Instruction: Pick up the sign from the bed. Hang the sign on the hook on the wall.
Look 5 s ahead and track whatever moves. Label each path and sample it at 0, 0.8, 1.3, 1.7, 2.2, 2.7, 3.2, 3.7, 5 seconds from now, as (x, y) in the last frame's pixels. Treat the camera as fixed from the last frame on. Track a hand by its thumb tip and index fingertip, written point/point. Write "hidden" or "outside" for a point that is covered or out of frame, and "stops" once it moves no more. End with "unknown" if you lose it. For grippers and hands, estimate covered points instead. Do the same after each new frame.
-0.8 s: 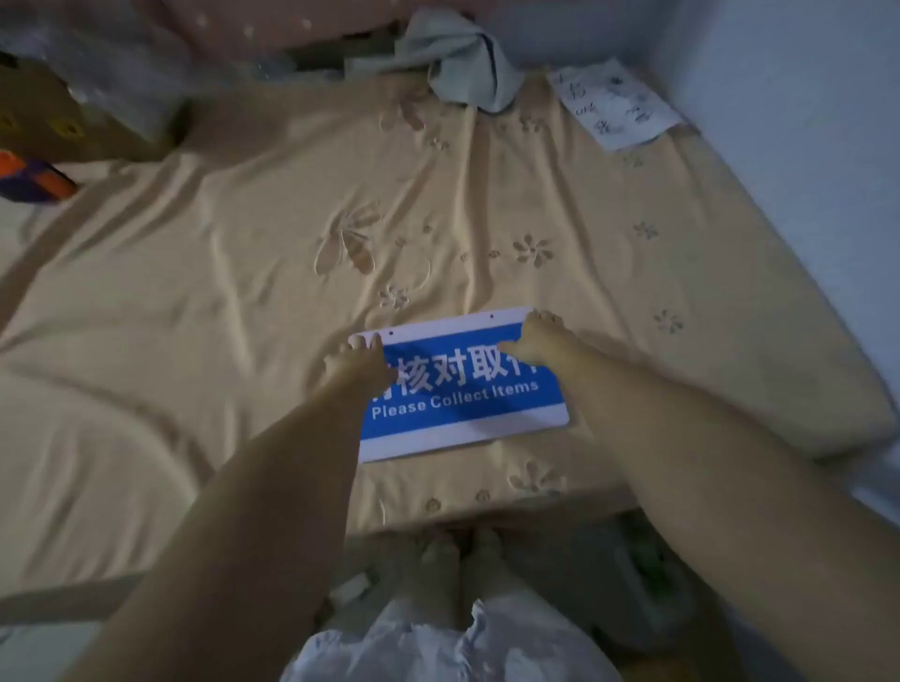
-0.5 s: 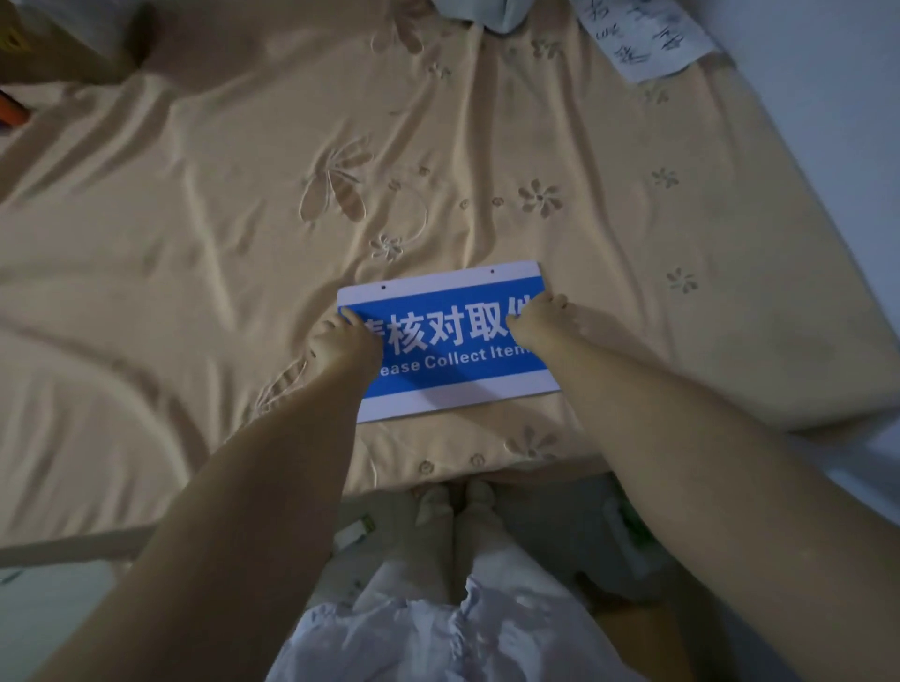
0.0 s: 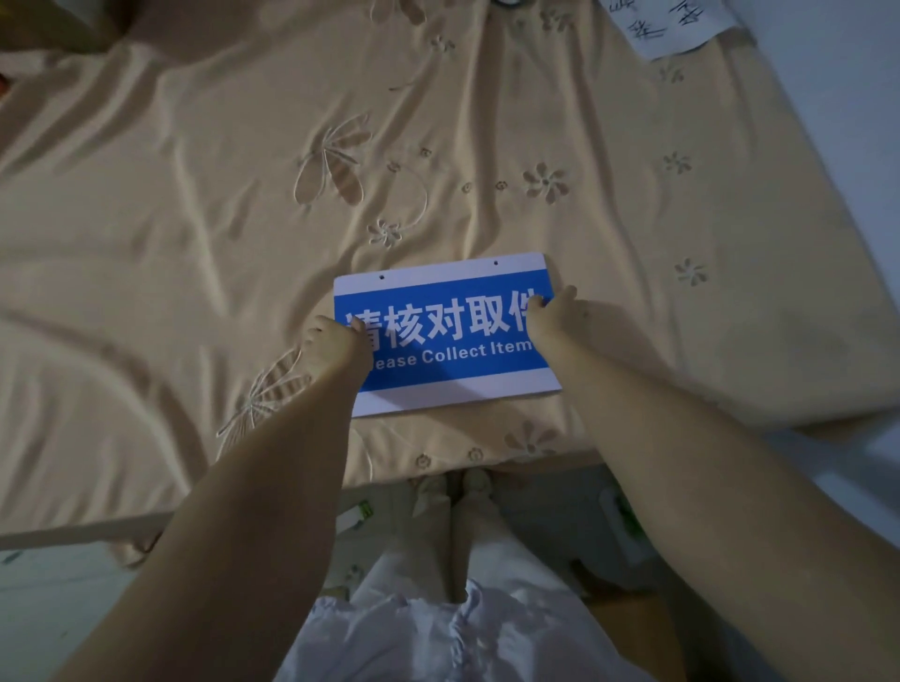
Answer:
blue and white sign: (446, 332) (445, 169) outside outside hidden hidden hidden hidden hidden
left hand: (348, 316)/(312, 329) (319, 140)/(280, 101) outside outside unknown
right hand: (542, 292)/(555, 303) (583, 111)/(619, 70) outside outside unknown

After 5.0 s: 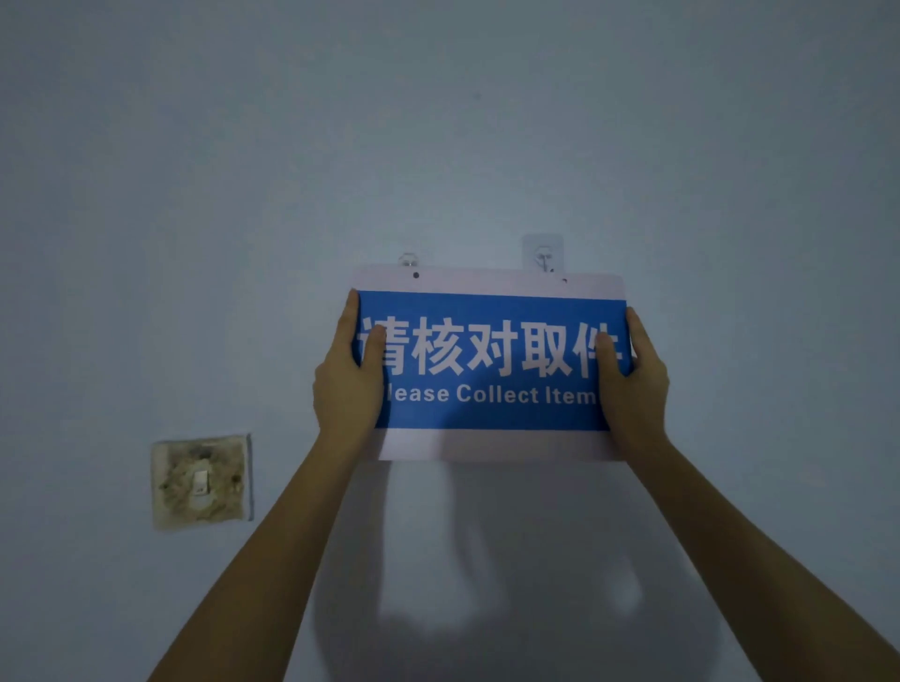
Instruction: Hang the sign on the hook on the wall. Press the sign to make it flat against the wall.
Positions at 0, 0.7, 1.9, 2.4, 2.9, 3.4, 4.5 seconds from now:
left hand: (374, 325)/(345, 286) (383, 344)/(351, 306) (383, 350)/(350, 305) (389, 384)/(363, 347) (480, 463)/(462, 414) (425, 478)/(396, 423) (398, 489)/(372, 442)
right hand: (607, 333)/(632, 306) (611, 315)/(633, 284) (588, 341)/(614, 317) (562, 405)/(578, 364) (507, 450)/(503, 406) (576, 454)/(576, 410) (573, 450)/(578, 417)

